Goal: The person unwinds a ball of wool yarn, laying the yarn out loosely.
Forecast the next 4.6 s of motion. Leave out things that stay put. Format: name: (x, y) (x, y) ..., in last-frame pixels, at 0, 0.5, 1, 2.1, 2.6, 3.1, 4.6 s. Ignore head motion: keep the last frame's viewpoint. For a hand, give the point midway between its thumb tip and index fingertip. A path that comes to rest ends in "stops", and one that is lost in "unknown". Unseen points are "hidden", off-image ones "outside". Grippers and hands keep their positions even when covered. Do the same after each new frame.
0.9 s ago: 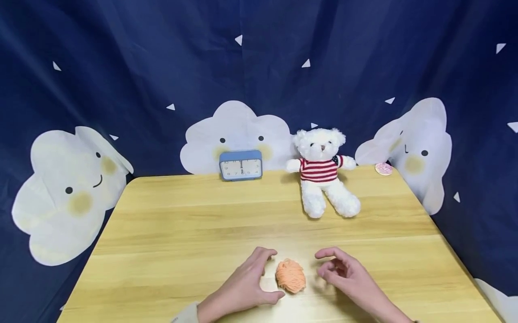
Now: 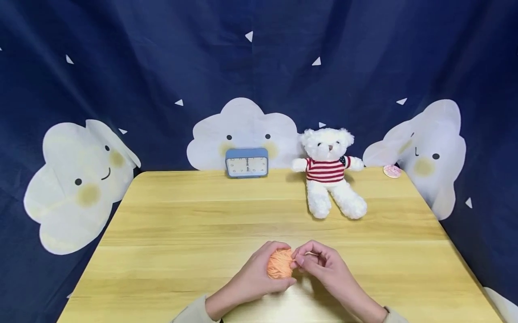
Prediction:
orange ball of yarn: (281, 264) (262, 252) (256, 260) (229, 239) (234, 236) (240, 237) (242, 239)
left hand: (292, 266) (268, 250) (268, 259) (239, 234) (241, 229) (247, 227) (250, 233)
right hand: (297, 262) (323, 249) (335, 239) (374, 230) (366, 246) (373, 255) (311, 252)

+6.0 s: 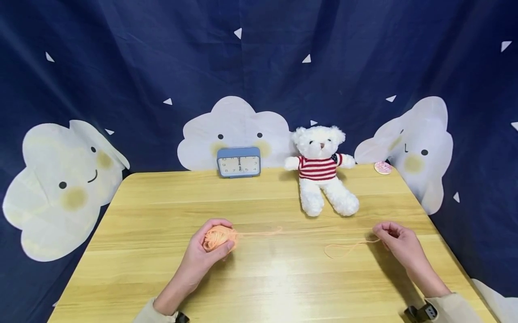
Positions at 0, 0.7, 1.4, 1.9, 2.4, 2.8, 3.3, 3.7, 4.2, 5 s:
orange ball of yarn: (219, 239) (225, 235) (228, 233) (235, 239) (236, 244) (231, 239) (223, 229) (224, 230) (227, 229) (240, 224)
left hand: (231, 236) (236, 231) (239, 229) (242, 240) (246, 243) (232, 234) (226, 224) (231, 230) (231, 229) (239, 216)
right hand: (374, 232) (355, 235) (264, 264) (316, 243) (346, 220) (359, 219) (365, 227) (371, 230) (358, 236) (273, 238)

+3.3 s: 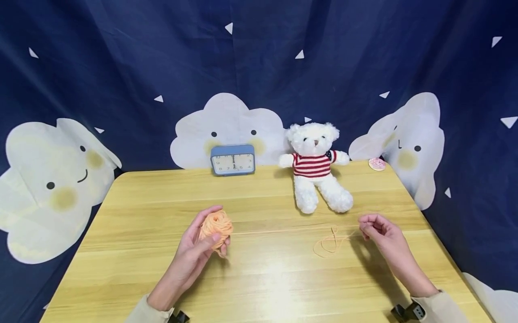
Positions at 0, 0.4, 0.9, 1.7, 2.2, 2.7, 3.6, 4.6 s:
orange ball of yarn: (216, 228) (218, 230) (220, 228) (233, 223) (231, 222) (214, 221) (210, 229) (200, 221)
left hand: (219, 224) (224, 229) (225, 228) (232, 215) (233, 219) (217, 214) (213, 221) (199, 213)
right hand: (359, 224) (365, 226) (352, 233) (267, 237) (270, 239) (316, 219) (354, 202) (379, 213)

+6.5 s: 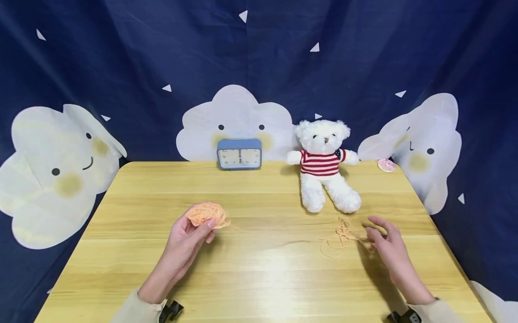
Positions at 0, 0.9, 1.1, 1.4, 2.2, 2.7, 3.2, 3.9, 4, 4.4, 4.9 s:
orange ball of yarn: (207, 215) (226, 220) (225, 221) (220, 225) (209, 224) (197, 223) (186, 220) (191, 217) (192, 217) (196, 217) (187, 219)
left hand: (212, 215) (233, 219) (229, 220) (227, 226) (213, 219) (200, 214) (187, 209) (190, 205) (191, 205) (196, 205) (186, 206)
right hand: (366, 224) (262, 245) (284, 234) (300, 222) (331, 212) (365, 213) (379, 212) (344, 217) (331, 218) (263, 230) (255, 230)

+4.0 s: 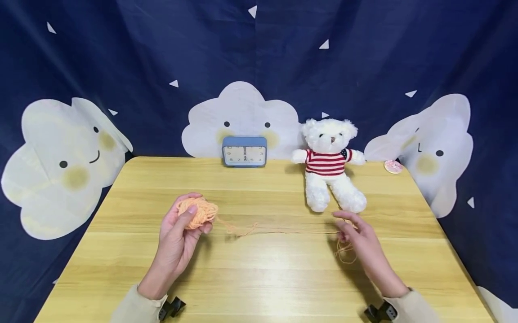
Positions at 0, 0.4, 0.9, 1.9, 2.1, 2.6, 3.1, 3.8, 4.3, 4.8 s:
orange ball of yarn: (197, 213) (201, 213) (191, 215) (189, 223) (193, 224) (199, 226) (204, 232) (193, 217) stops
left hand: (196, 201) (201, 201) (191, 202) (198, 210) (204, 217) (209, 226) (214, 235) (208, 216) (202, 209) (195, 208)
right hand: (335, 218) (267, 228) (259, 228) (332, 191) (341, 186) (356, 179) (369, 180) (391, 183) (394, 187) (392, 200)

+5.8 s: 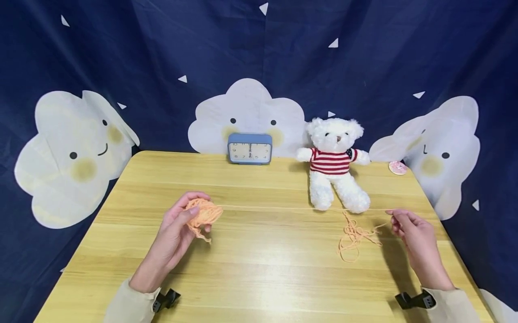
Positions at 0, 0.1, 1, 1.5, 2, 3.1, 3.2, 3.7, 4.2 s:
orange ball of yarn: (203, 213) (205, 214) (221, 218) (206, 207) (187, 210) (173, 205) (176, 205) (187, 203) (186, 203)
left hand: (201, 204) (202, 206) (223, 214) (207, 200) (184, 203) (170, 198) (172, 197) (186, 195) (185, 195)
right hand: (391, 211) (385, 213) (257, 216) (283, 229) (331, 198) (398, 218) (394, 224) (343, 219) (290, 239)

